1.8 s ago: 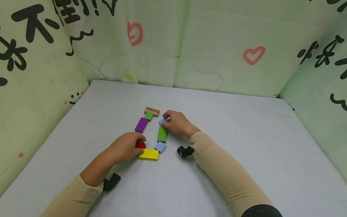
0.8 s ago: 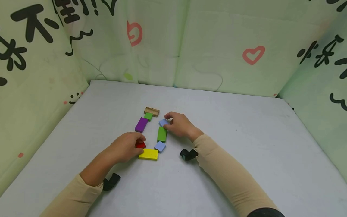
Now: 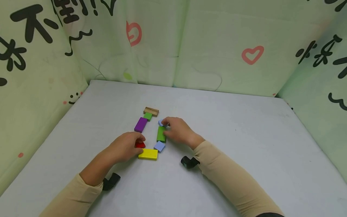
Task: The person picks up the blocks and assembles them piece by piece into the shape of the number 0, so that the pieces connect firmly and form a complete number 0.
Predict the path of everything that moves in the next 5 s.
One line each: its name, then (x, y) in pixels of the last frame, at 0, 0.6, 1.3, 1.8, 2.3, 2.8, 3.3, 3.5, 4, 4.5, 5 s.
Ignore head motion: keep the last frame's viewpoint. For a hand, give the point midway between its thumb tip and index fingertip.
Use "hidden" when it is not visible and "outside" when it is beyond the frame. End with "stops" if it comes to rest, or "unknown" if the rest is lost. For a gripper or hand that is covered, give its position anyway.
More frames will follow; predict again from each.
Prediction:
left hand: (149, 146) (149, 146) (149, 146) (149, 146) (149, 147) (149, 147) (149, 144) (149, 137) (146, 125) stops
right hand: (168, 127) (167, 133) (166, 137) stops

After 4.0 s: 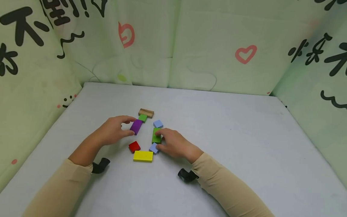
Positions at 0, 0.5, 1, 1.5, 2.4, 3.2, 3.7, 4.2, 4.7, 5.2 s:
purple rectangular block: (136, 127) (136, 127) (136, 127) (135, 128) (135, 129) (135, 132) stops

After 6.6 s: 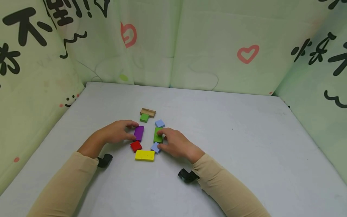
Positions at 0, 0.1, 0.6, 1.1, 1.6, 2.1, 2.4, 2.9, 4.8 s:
left hand: (143, 131) (143, 131) (144, 120) (150, 115) (152, 116) (152, 115) (152, 115) (151, 116) (150, 118)

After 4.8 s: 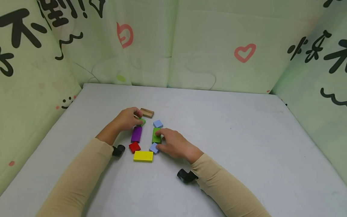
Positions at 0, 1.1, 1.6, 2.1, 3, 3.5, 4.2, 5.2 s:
left hand: (148, 119) (148, 120) (148, 120) (148, 120) (149, 111) (150, 110) (150, 111) (151, 112)

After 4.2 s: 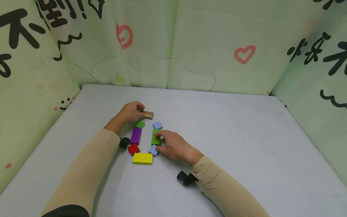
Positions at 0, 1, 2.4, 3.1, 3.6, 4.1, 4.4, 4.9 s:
left hand: (150, 112) (151, 114) (156, 117) (156, 119) (156, 119) (156, 119) (156, 118) (153, 114)

